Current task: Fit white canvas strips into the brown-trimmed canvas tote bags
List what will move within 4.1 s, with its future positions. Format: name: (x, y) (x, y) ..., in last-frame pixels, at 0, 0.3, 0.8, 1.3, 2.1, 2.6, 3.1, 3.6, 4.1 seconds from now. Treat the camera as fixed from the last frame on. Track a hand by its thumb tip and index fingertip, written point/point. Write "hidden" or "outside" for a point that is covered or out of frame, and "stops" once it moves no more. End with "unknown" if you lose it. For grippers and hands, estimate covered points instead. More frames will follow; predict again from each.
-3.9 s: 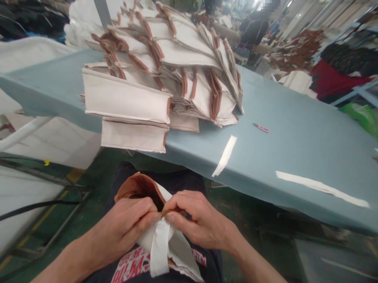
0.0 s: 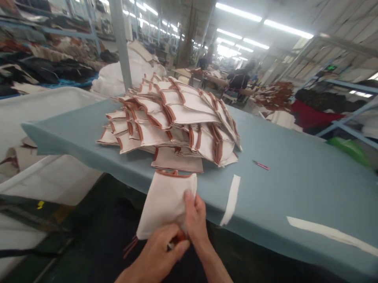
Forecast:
brown-trimmed canvas bag: (167, 204) (189, 237) (175, 269) (167, 265) (155, 270) outside (158, 276) (179, 246) (194, 263)
left hand: (181, 237)/(176, 253) (168, 237)/(172, 236) (182, 278)/(183, 282) outside (167, 275)/outside (154, 262)/outside (167, 254)/(165, 279) unknown

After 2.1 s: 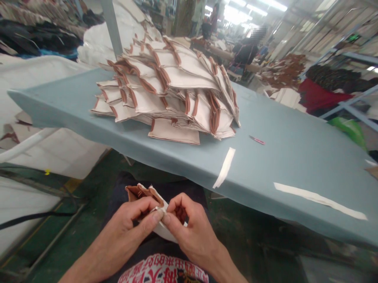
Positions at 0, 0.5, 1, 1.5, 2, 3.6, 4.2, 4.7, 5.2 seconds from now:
brown-trimmed canvas bag: (152, 211) (144, 221) (157, 216) (177, 193) (193, 208) hidden (180, 207) (178, 208) (170, 215)
white canvas strip: (225, 167) (225, 167) (225, 167) (225, 167) (225, 167) (212, 161) (239, 146) (244, 145) (244, 145)
white canvas strip: hidden hidden hidden hidden hidden hidden (173, 178) (175, 181) (181, 189)
left hand: (162, 210)/(156, 231) (151, 204)/(147, 225) (162, 199)/(161, 218) unknown
right hand: (159, 215)/(168, 221) (152, 226)/(157, 228) (161, 226)/(168, 229) (185, 204)/(191, 211) (228, 181)/(223, 184) (251, 147)/(249, 149) (241, 150)/(241, 152) (216, 168)/(209, 181) (187, 169)/(177, 180)

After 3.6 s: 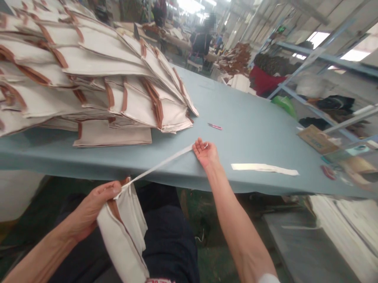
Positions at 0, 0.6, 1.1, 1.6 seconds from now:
brown-trimmed canvas bag: hidden (107, 240) (97, 245) (94, 253)
white canvas strip: (168, 160) (193, 139) (187, 139) (187, 139)
white canvas strip: hidden (108, 198) (103, 203) (112, 212)
right hand: (204, 137)/(202, 140) (196, 142)/(198, 144) (163, 171)/(161, 186) (112, 185)/(110, 200)

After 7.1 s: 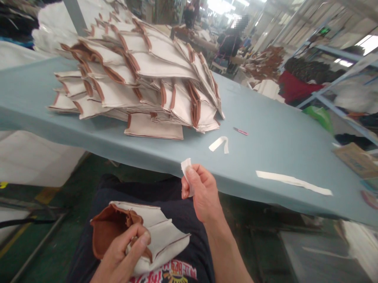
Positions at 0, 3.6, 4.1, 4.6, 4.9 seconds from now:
brown-trimmed canvas bag: (142, 234) hidden (117, 225) (121, 224) (123, 223)
white canvas strip: (188, 173) (104, 273) (111, 262) (115, 253) (116, 248)
right hand: (186, 165)/(188, 180) outside/(105, 277) (112, 271)/(117, 272) (117, 260)/(119, 262) (118, 254)/(121, 259)

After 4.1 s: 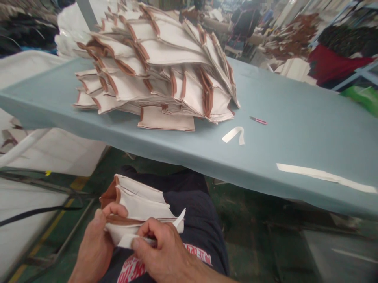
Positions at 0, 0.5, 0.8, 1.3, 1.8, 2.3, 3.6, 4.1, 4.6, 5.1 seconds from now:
brown-trimmed canvas bag: (136, 208) (139, 209) (141, 207) (142, 208) (142, 206) (144, 205) (144, 206) (144, 207) (146, 203) (146, 204)
white canvas strip: (133, 240) (136, 233) (136, 228) (138, 227) (139, 225) (138, 227) (140, 225) (138, 229) (141, 223) (141, 225)
right hand: (135, 247)/(138, 248) (138, 239)/(140, 240) (139, 234)/(141, 238) (139, 230)/(144, 236) (138, 229)/(143, 235) (140, 232)/(142, 239) (139, 227)/(143, 235) (142, 232)/(143, 237) (146, 230)/(148, 234) (147, 231)/(148, 235)

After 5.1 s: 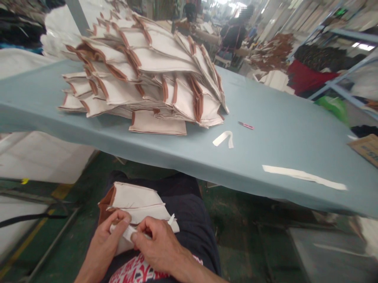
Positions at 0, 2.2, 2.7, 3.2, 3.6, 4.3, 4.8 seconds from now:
brown-trimmed canvas bag: (136, 210) hidden hidden hidden (145, 201) (141, 212) (135, 216)
white canvas strip: (130, 233) (202, 185) (207, 183) (199, 185) (186, 189) (156, 207) (143, 215)
right hand: (136, 239)/(137, 243) (205, 177)/(200, 188) (209, 177)/(205, 182) (202, 180)/(197, 191) (188, 187)/(185, 198) (155, 202)/(160, 216) (141, 212)/(149, 223)

